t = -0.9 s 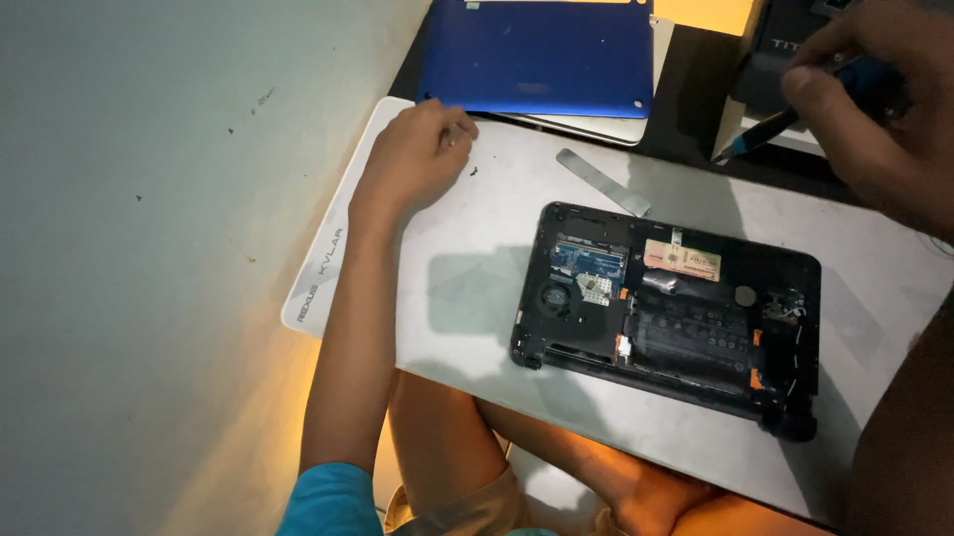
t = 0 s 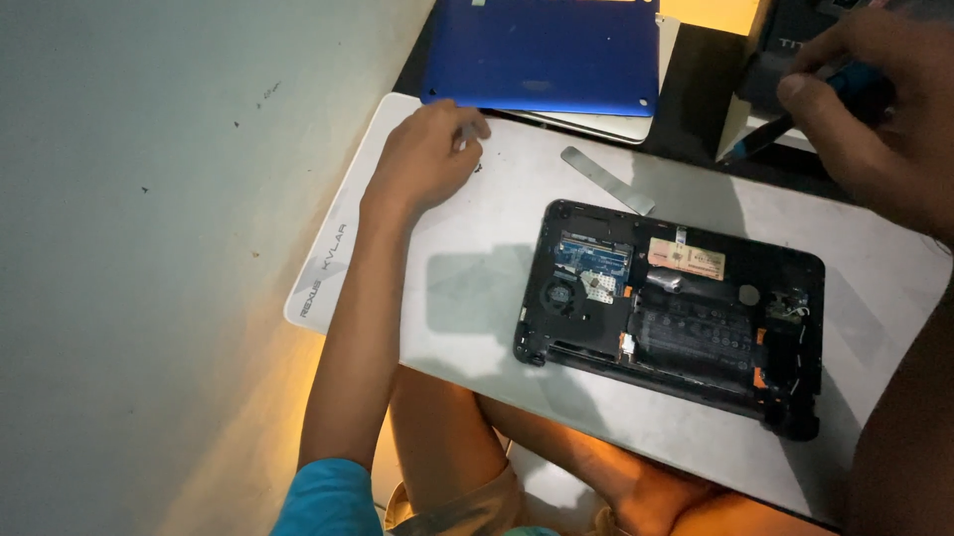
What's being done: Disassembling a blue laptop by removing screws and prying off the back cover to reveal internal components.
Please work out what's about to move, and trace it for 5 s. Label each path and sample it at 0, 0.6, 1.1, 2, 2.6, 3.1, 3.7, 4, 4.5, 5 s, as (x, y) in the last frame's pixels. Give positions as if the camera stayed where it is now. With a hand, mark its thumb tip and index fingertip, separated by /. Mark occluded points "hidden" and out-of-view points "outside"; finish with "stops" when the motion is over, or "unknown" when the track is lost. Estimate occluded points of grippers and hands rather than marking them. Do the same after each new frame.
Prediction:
blue and black screwdriver: (797, 113) (741, 141) (740, 206) (660, 199) (646, 211) (655, 204) (665, 195) stops
left hand: (463, 153)/(477, 145) (593, 238)/(594, 197) (604, 255)/(617, 229) (606, 254)/(618, 227) (630, 246)/(633, 216) (630, 230)/(637, 208) (639, 239)/(636, 221) (644, 242)/(645, 217) (627, 213)/(633, 210) (601, 233)/(603, 226)
right hand: (791, 96)/(800, 77) (760, 116)/(752, 70) (768, 189)/(759, 191) (652, 159)/(730, 207) (648, 186)/(675, 188) (644, 189)/(675, 198) (644, 183)/(682, 189) (635, 188)/(676, 182) (681, 225)/(677, 189) (665, 202)/(663, 179)

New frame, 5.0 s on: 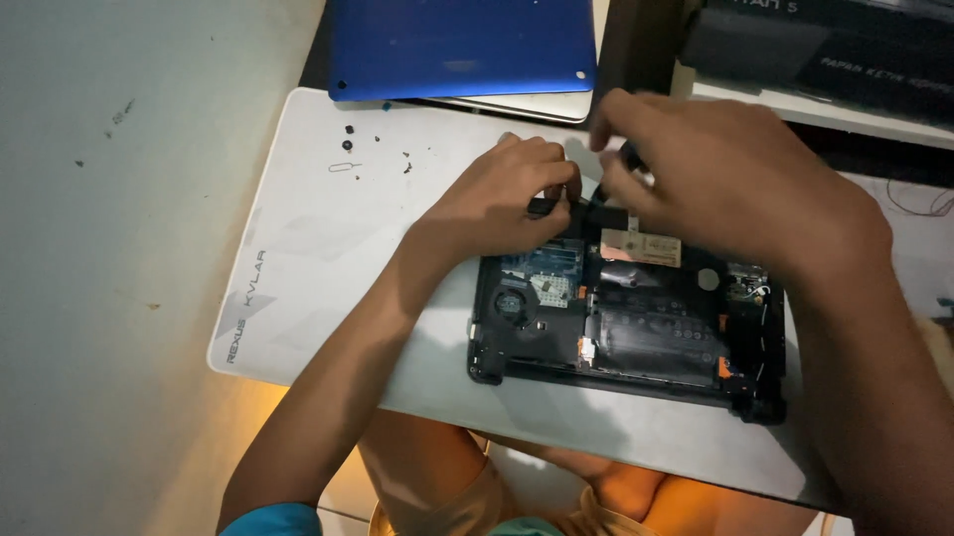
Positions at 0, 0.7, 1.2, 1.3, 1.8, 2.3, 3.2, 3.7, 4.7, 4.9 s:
blue and black screwdriver: (623, 164) (628, 167) (614, 166) (622, 162) (617, 170) (617, 169) (708, 160) (697, 171) (681, 169) (685, 167)
left hand: (560, 211)/(562, 203) (562, 213)/(570, 196) (567, 223)/(575, 205) (565, 225)/(576, 202) (563, 214)/(578, 208) (574, 222)/(582, 205) (578, 219)/(566, 210) (588, 222)/(587, 204) (590, 215)/(591, 189) (562, 213)/(577, 206)
right hand: (626, 173)/(622, 145) (601, 195)/(624, 132) (627, 192)/(608, 141) (578, 167)/(631, 146) (626, 206)/(607, 146) (636, 202)/(601, 154) (727, 151)/(732, 134) (720, 157)/(716, 132) (703, 156)/(701, 139) (705, 150)/(704, 137)

